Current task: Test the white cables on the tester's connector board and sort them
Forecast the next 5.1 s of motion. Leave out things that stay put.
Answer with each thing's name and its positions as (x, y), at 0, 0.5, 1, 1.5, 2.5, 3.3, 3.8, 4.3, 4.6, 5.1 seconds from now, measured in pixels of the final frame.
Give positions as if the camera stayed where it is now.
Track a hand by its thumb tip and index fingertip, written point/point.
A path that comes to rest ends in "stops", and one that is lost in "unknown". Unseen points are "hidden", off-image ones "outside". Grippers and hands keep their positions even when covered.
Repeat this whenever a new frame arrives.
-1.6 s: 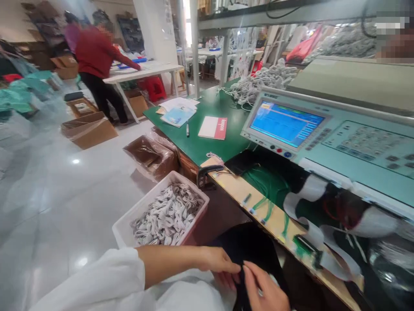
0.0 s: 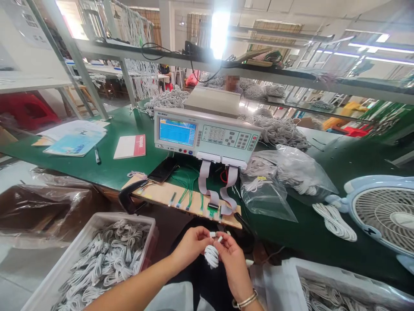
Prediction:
coiled white cable: (212, 254) (218, 245) (218, 244) (217, 241) (211, 257) hidden hidden hidden hidden hidden
coiled white cable: hidden hidden hidden hidden hidden outside (224, 270) (216, 245) (222, 251) (219, 247)
left hand: (216, 240)/(212, 240) (213, 229)/(211, 234) (212, 225)/(208, 231) (212, 223)/(211, 229) (210, 229)/(218, 233) unknown
right hand: (216, 241)/(216, 236) (218, 229)/(216, 231) (218, 224)/(215, 227) (221, 232)/(219, 226) (215, 235)/(206, 242) outside (236, 262)/(232, 260) (223, 241)/(220, 242) (223, 234)/(220, 230) (219, 228)/(217, 224)

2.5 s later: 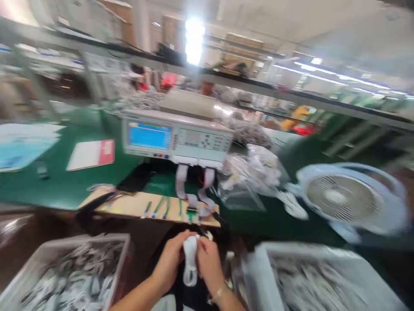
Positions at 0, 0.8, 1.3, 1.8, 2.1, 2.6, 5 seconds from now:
coiled white cable: hidden (313, 289) (202, 269) (195, 246) (201, 250) (198, 247) hidden
right hand: (193, 236)/(185, 245) (312, 298)/(309, 288) (213, 258)/(210, 257) (202, 240)/(199, 241) (201, 233)/(199, 230) (198, 228)/(195, 225) (275, 281)/(277, 262)

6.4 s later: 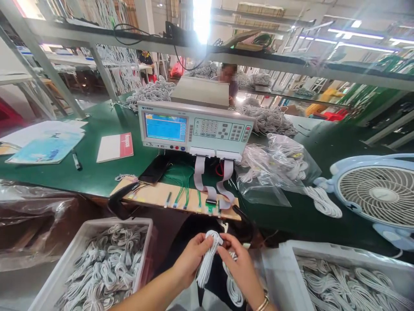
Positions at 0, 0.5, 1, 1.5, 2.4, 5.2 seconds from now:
coiled white cable: (208, 257) (208, 263) (210, 256) (210, 250) (222, 243) hidden
coiled white cable: (233, 281) (230, 263) (234, 287) (232, 280) (234, 268) hidden
left hand: (211, 237)/(213, 242) (215, 243)/(214, 241) (216, 237)/(212, 230) (218, 243)/(218, 234) (214, 233)/(214, 228) (188, 239)/(187, 254)
right hand: (223, 246)/(221, 239) (221, 249)/(216, 238) (217, 245)/(219, 242) (220, 244)/(221, 239) (221, 225)/(218, 223) unknown

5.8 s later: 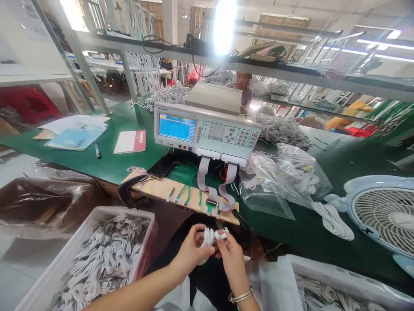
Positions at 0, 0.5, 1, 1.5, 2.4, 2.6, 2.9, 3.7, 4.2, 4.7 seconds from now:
coiled white cable: (209, 241) (213, 243) (213, 238) (213, 238) (209, 235) (200, 257) hidden hidden hidden hidden
coiled white cable: hidden hidden hidden hidden hidden hidden hidden (238, 278) (210, 242) (213, 246)
left hand: (215, 252)/(207, 232) (210, 227)/(211, 232) (211, 219)/(207, 224) (210, 218)/(208, 224) (209, 213)/(219, 222) (210, 251)/(210, 235) unknown
right hand: (217, 237)/(215, 231) (217, 226)/(215, 222) (219, 225)/(217, 221) (219, 228)/(216, 227) (215, 222)/(212, 229) (206, 245)/(203, 258) (268, 277)/(262, 270) (243, 272)/(234, 281) (214, 237)/(211, 236) (216, 231)/(210, 229)

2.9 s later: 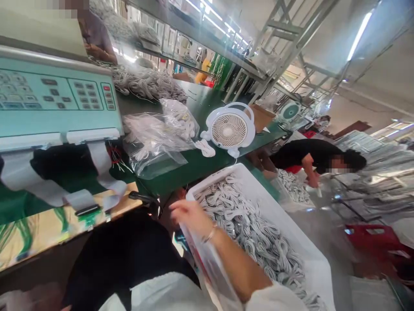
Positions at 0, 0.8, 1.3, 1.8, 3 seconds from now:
coiled white cable: hidden (141, 256) (101, 251) (108, 250) (110, 237)
right hand: (176, 216)/(173, 213) (143, 247)/(142, 258) (105, 241)/(103, 241) (105, 233)/(99, 235) (108, 225)/(107, 220)

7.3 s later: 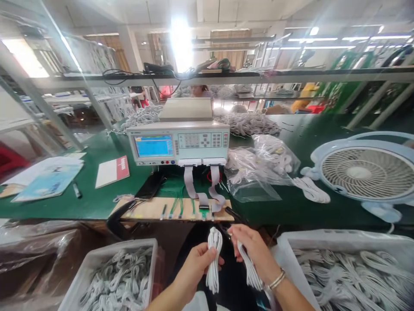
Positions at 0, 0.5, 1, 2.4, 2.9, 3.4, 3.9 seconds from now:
coiled white cable: (213, 259) (216, 262) (217, 247) (210, 233) (193, 272) hidden hidden
coiled white cable: (250, 268) (228, 251) (228, 259) hidden hidden (200, 247) (205, 253)
left hand: (215, 247)/(219, 253) (213, 244)/(213, 236) (203, 226)/(202, 231) (201, 211)/(209, 218) (192, 235)/(200, 233) (193, 248)/(194, 259) (214, 256)/(212, 241)
right hand: (234, 227)/(228, 229) (218, 243)/(216, 235) (213, 224)/(212, 226) (210, 218)/(209, 223) (194, 247)/(196, 250) (175, 294)/(176, 299) (214, 241)/(215, 238)

